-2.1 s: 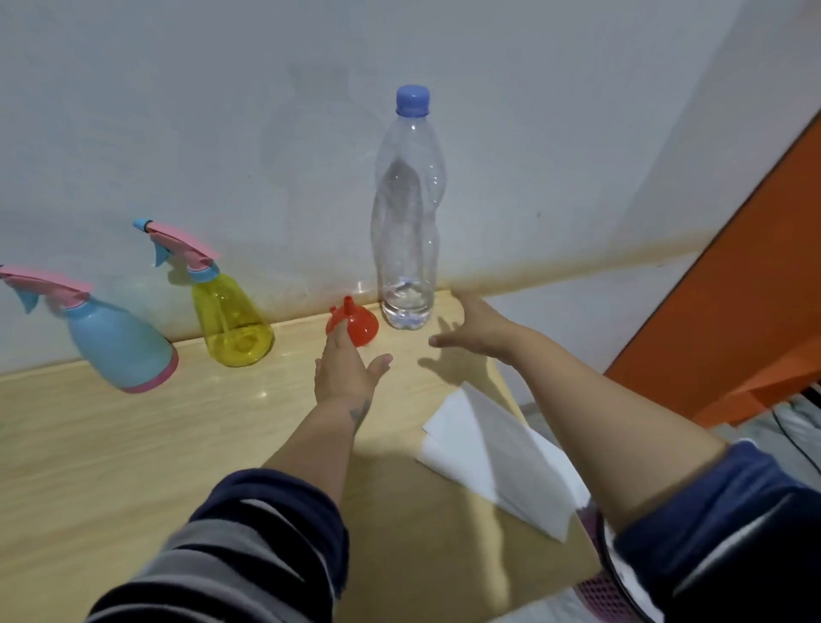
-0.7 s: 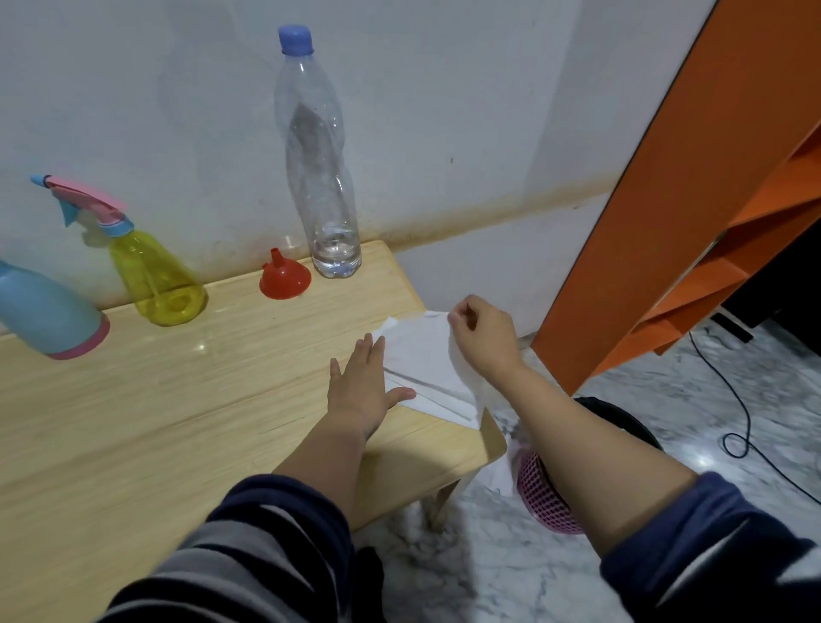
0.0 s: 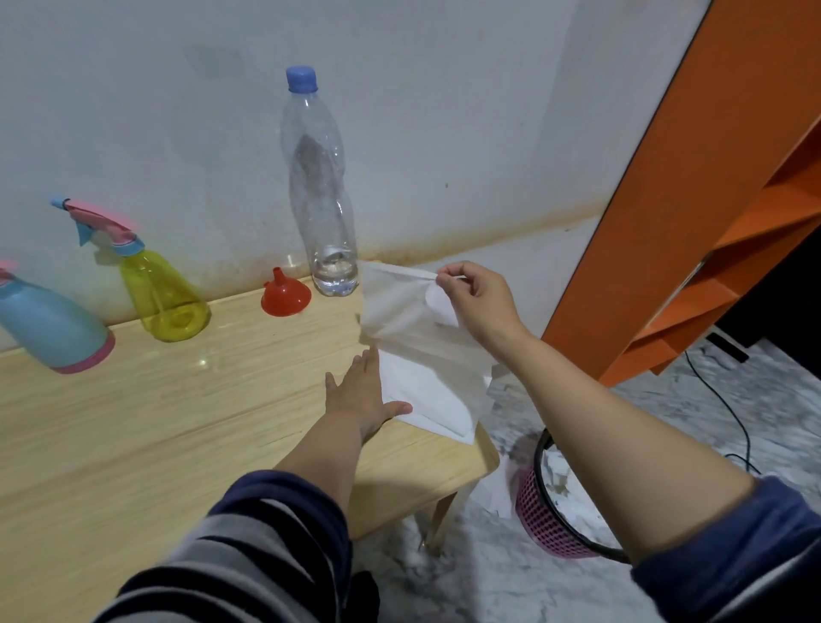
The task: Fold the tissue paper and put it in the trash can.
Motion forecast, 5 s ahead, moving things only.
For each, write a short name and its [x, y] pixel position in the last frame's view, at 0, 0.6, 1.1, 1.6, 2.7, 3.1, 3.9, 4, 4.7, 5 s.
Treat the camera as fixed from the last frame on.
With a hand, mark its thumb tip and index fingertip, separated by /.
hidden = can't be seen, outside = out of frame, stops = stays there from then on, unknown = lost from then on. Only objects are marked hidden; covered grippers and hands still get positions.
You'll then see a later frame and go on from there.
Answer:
white tissue paper sheet: [421, 328] [404, 349] [139, 396] [21, 441] [60, 434] [62, 476] [58, 615] [56, 621] [63, 622] [77, 580]
left hand: [411, 399]/[371, 339] [369, 297]/[348, 248] [38, 368]/[25, 346] outside [70, 454]/[45, 406] [61, 506]/[44, 461] outside/[38, 606] outside/[37, 616] outside/[35, 606] [24, 584]/[38, 579]
right hand: [442, 275]/[437, 281] [356, 261]/[352, 270] [227, 284]/[172, 311] [81, 382]/[31, 354] [100, 428]/[106, 391] [110, 480]/[108, 442] outside/[123, 565] outside/[124, 573] [145, 581]/[146, 564] [166, 529]/[155, 520]

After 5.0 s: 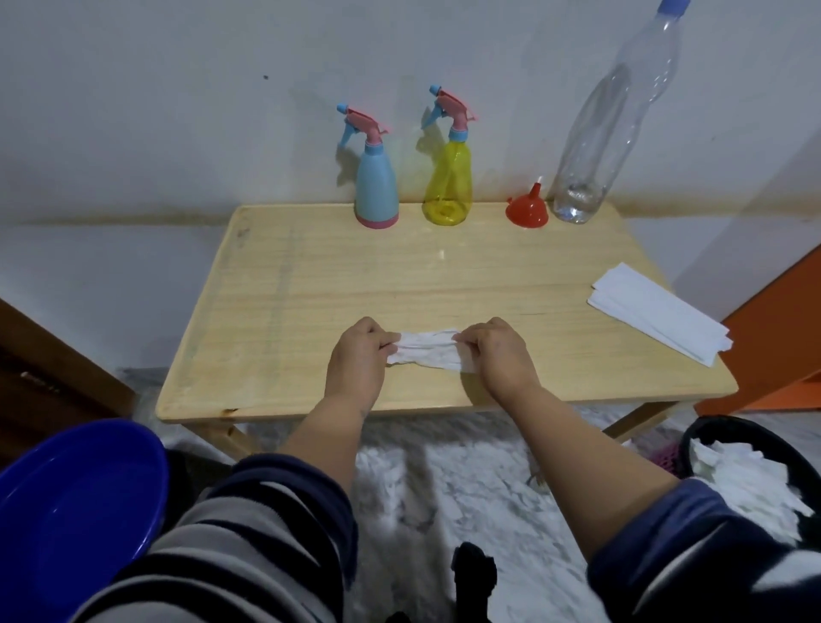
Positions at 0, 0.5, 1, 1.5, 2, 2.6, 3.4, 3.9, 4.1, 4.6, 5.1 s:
white tissue paper sheet: [427, 348] [462, 243] [455, 236] [463, 258] [480, 333] [489, 387] [523, 356] [530, 262] [519, 246] [512, 246] [528, 314]
left hand: [387, 342]/[391, 343] [432, 242]/[436, 237] [451, 243]/[433, 224] [461, 274]/[440, 252] [476, 357]/[450, 325] [482, 427]/[457, 380] [477, 370]/[484, 357] [492, 268]/[497, 262] [483, 251]/[489, 237] [508, 257]/[492, 238] [528, 331]/[500, 305]
right hand: [473, 341]/[458, 335] [505, 232]/[489, 225] [477, 240]/[478, 224] [484, 274]/[489, 253] [502, 359]/[511, 329] [528, 415]/[520, 379] [581, 358]/[555, 345] [578, 258]/[557, 252] [560, 248]/[544, 239] [534, 256]/[535, 241] [552, 333]/[549, 305]

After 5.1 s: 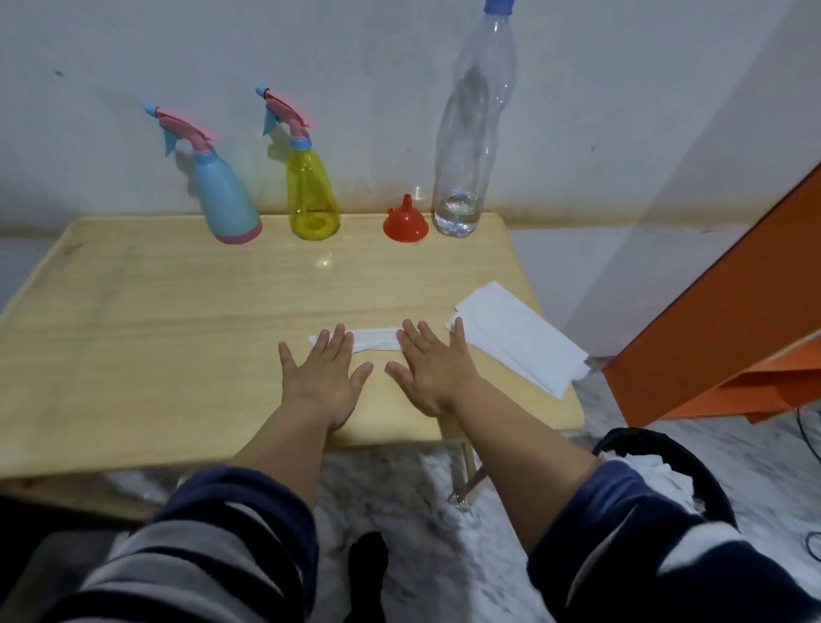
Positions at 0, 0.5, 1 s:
white tissue paper sheet: [372, 339] [382, 427] [443, 453]
left hand: [366, 359]/[347, 329] [344, 466]/[353, 411] [355, 468]/[393, 446]
right hand: [390, 362]/[401, 328] [438, 454]/[417, 413] [531, 488]/[500, 465]

